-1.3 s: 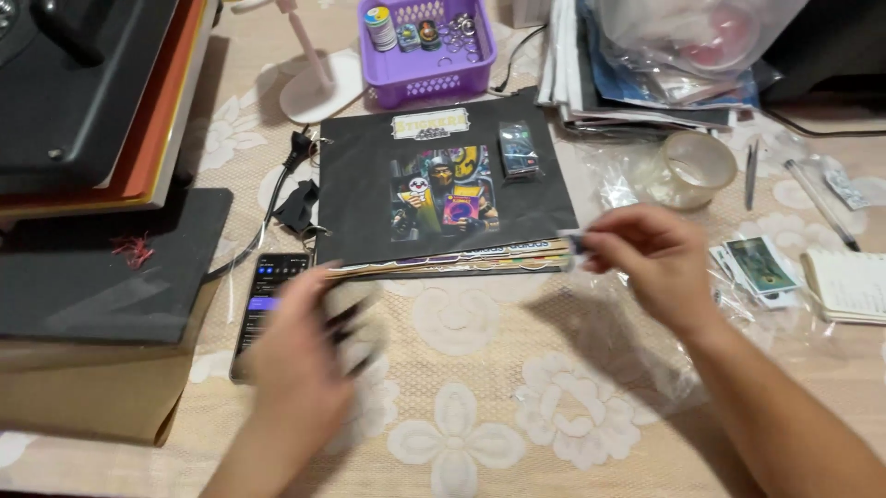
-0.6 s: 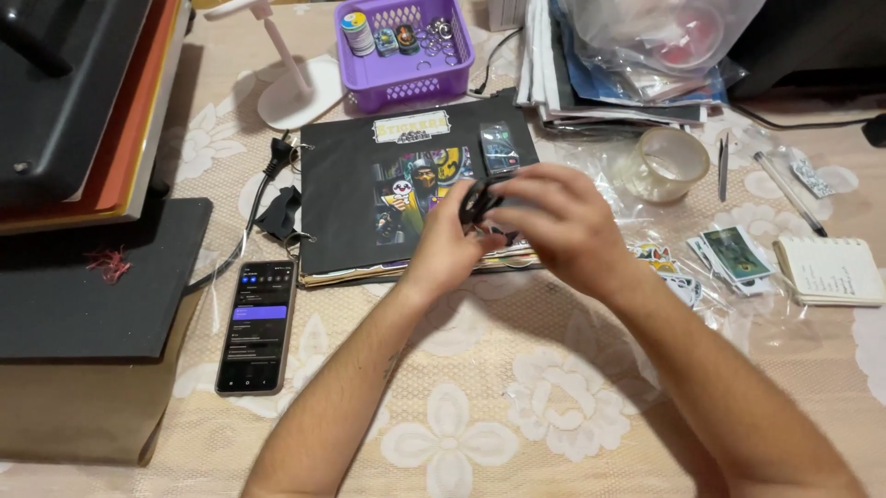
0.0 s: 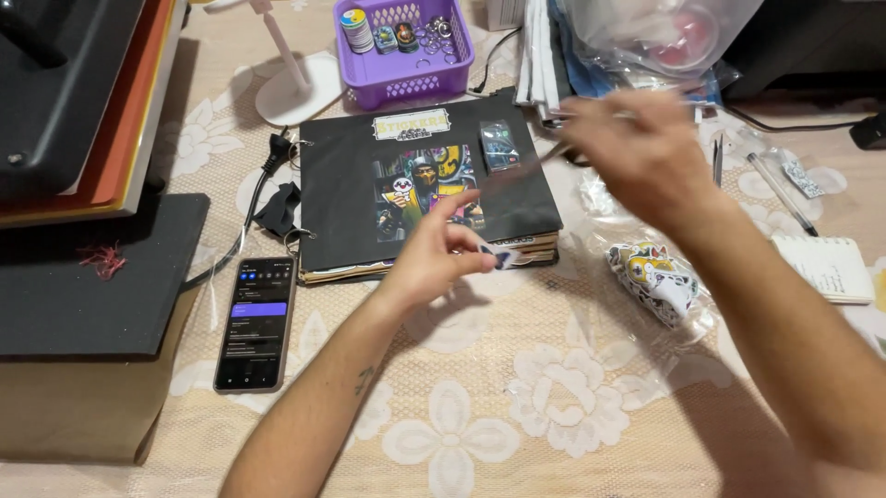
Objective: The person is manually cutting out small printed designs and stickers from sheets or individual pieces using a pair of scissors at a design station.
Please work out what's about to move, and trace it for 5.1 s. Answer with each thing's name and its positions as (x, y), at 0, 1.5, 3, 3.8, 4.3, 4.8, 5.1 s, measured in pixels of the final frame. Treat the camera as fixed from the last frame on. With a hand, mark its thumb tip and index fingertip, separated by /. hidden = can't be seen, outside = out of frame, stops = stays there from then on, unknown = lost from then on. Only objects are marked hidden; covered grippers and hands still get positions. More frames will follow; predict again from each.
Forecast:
black-handled scissors: (551, 155) (538, 205) (541, 209) (537, 218) (539, 214) (538, 215) (535, 223)
blue butterfly sticker: (498, 256) (509, 157) (512, 170) (506, 180) (503, 175) (503, 171) (504, 180)
left hand: (496, 263)/(479, 193) (514, 160)/(498, 192) (513, 176)/(500, 196) (507, 188)/(498, 199) (505, 187)/(504, 183) (502, 181)/(508, 172) (504, 188)/(507, 186)
right hand: (578, 139)/(569, 132) (488, 236)/(510, 234) (493, 247)/(517, 255) (496, 255)/(520, 259) (502, 259)/(523, 261) (503, 261)/(525, 261) (503, 266)/(524, 263)

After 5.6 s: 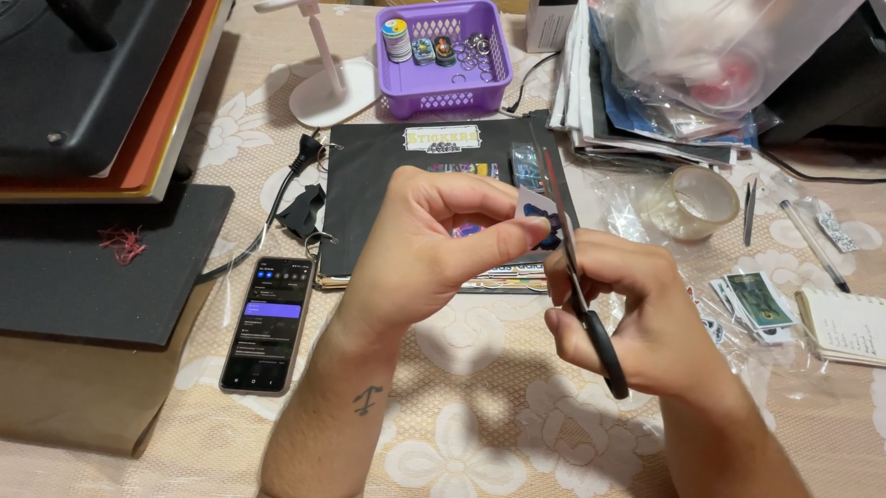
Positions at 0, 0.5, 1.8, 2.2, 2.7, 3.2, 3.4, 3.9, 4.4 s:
black-handled scissors: (570, 263) (566, 267) (582, 259) (582, 257) (586, 252) stops
blue butterfly sticker: (541, 223) (541, 228) (558, 229) (561, 231) (566, 230) (561, 227) (561, 223) (556, 221) (552, 216)
left hand: (543, 229)/(545, 223) (542, 234)/(540, 233) (560, 236)/(559, 239) (565, 241)/(566, 234) (572, 245)/(569, 246) (564, 243)/(562, 242) (558, 235)/(548, 247) (553, 231)/(549, 238) (546, 225)/(546, 222)
right hand: (548, 314)/(565, 314) (553, 322)/(568, 323) (546, 304)/(567, 305) (544, 299)/(560, 298) (546, 296)/(561, 295) (550, 299)/(567, 298) stops

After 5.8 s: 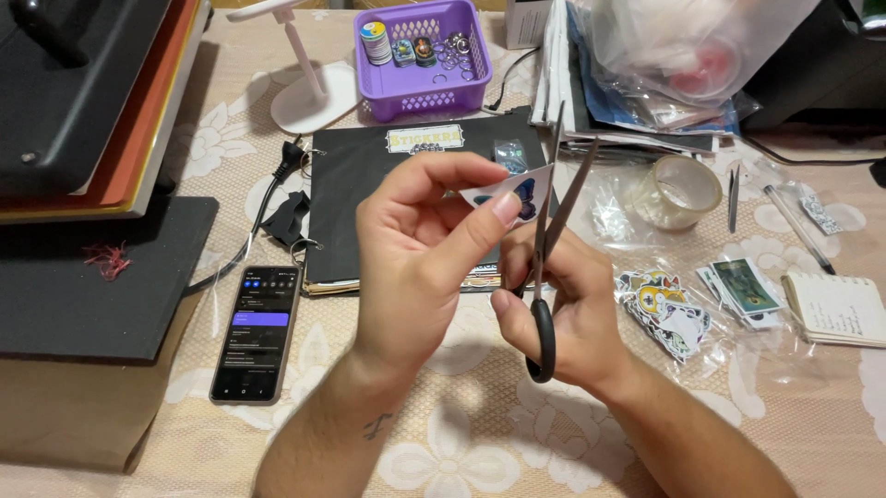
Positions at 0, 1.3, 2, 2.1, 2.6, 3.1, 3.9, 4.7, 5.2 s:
black-handled scissors: (541, 246) (557, 246) (554, 245) (552, 245) (550, 246) (545, 250) (558, 258) (570, 246) (570, 241)
blue butterfly sticker: (516, 196) (540, 205) (536, 205) (535, 205) (526, 205) (517, 208) (529, 220) (546, 209) (548, 205)
left hand: (513, 202)/(499, 182) (533, 213)/(517, 197) (531, 213)/(515, 195) (529, 215)/(508, 189) (522, 213)/(496, 170) (514, 214)/(491, 163) (530, 231)/(509, 191) (542, 221)/(517, 203) (545, 217)/(520, 198)
right hand: (495, 289)/(519, 293) (505, 284)/(527, 286) (504, 284)/(530, 289) (506, 287)/(530, 289) (514, 296)/(530, 293) (522, 303)/(537, 303) (542, 313)/(556, 308) (536, 293)/(560, 295) (532, 287)/(556, 292)

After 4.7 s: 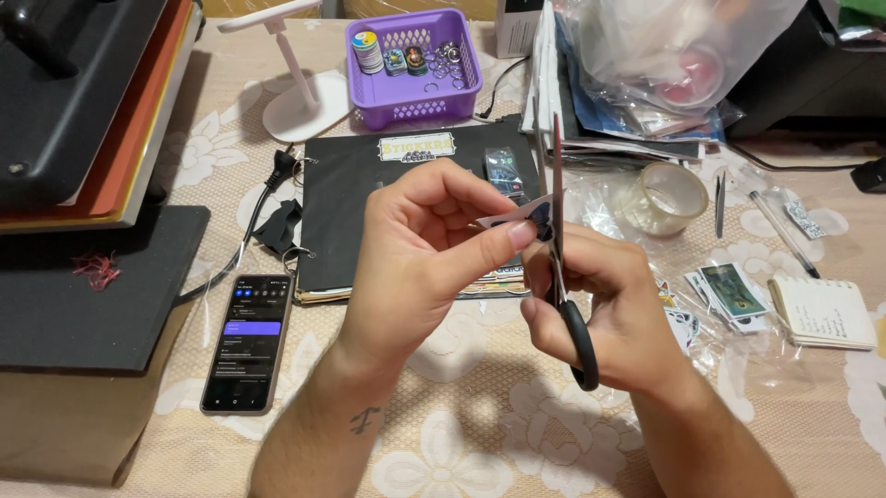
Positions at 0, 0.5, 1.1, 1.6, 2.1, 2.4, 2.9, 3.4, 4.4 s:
black-handled scissors: (558, 255) (558, 250) (563, 252) (564, 249) (560, 247) (556, 248) (532, 266) (550, 249) (552, 256)
blue butterfly sticker: (533, 219) (535, 215) (542, 224) (536, 222) (528, 215) (519, 210) (490, 202) (521, 174) (530, 197)
left hand: (529, 231)/(505, 213) (532, 226)/(508, 208) (544, 241)/(515, 219) (534, 236)/(504, 171) (519, 222)/(486, 159) (510, 216)/(474, 152) (483, 200)/(444, 137) (506, 197)/(508, 192) (520, 210)/(515, 212)
right hand: (525, 301)/(549, 303) (521, 295)/(544, 300) (530, 295)/(551, 298) (529, 293)/(552, 302) (531, 296)/(547, 299) (531, 299)/(544, 303) (522, 318)/(540, 325) (516, 299)/(535, 306) (515, 304)/(534, 303)

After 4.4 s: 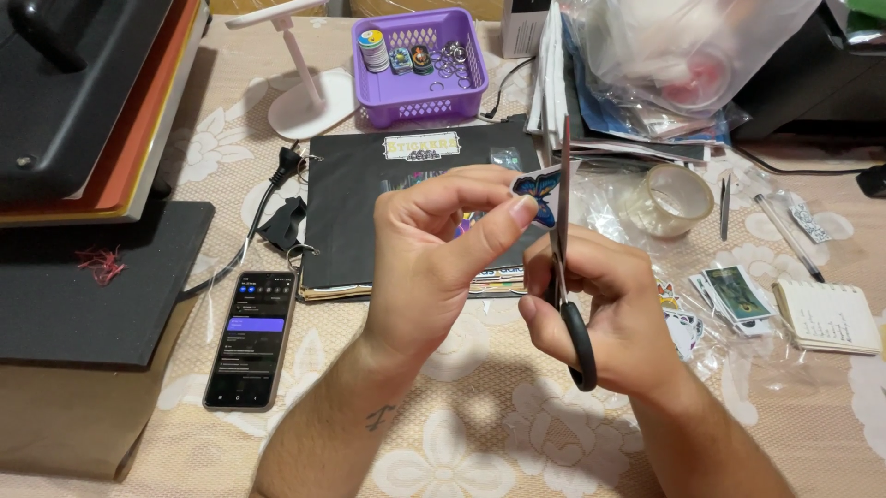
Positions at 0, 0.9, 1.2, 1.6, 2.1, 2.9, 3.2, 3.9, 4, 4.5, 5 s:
blue butterfly sticker: (539, 195) (532, 210) (533, 221) (542, 222) (547, 220) (555, 219) (556, 218) (557, 219) (557, 219) (550, 214) (518, 211)
left hand: (529, 208)/(524, 210) (519, 197)/(515, 203) (525, 203)/(521, 210) (533, 206)/(525, 213) (534, 207)/(529, 218) (541, 212)/(536, 222) (539, 212)/(534, 222) (544, 217)/(539, 227) (543, 216)/(538, 225) (535, 206)/(528, 220) (511, 191)/(507, 197)

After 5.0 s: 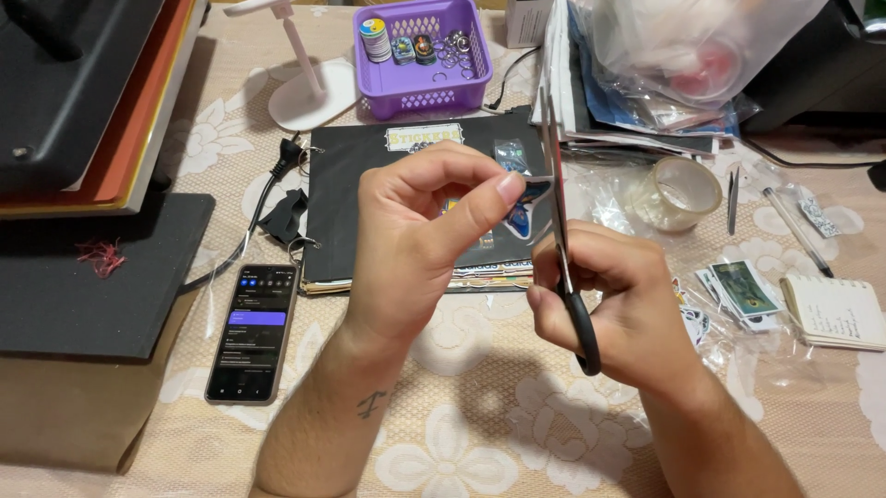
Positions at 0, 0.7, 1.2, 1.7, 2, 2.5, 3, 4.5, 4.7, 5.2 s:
black-handled scissors: (561, 238) (559, 236) (560, 242) (571, 245) (568, 245) (562, 245) (561, 249) (578, 244) stops
blue butterfly sticker: (525, 203) (519, 175) (527, 181) (543, 197) (539, 196) (532, 192) (536, 202) (557, 208) (555, 206) (547, 209)
left hand: (518, 182)/(513, 188) (517, 182)/(510, 167) (522, 192)/(523, 184) (538, 208)/(533, 205) (538, 206)/(529, 209) (533, 199)/(527, 200) (536, 206)/(529, 210) (553, 216)/(548, 221) (552, 215)/(546, 222) (544, 213)/(534, 220)

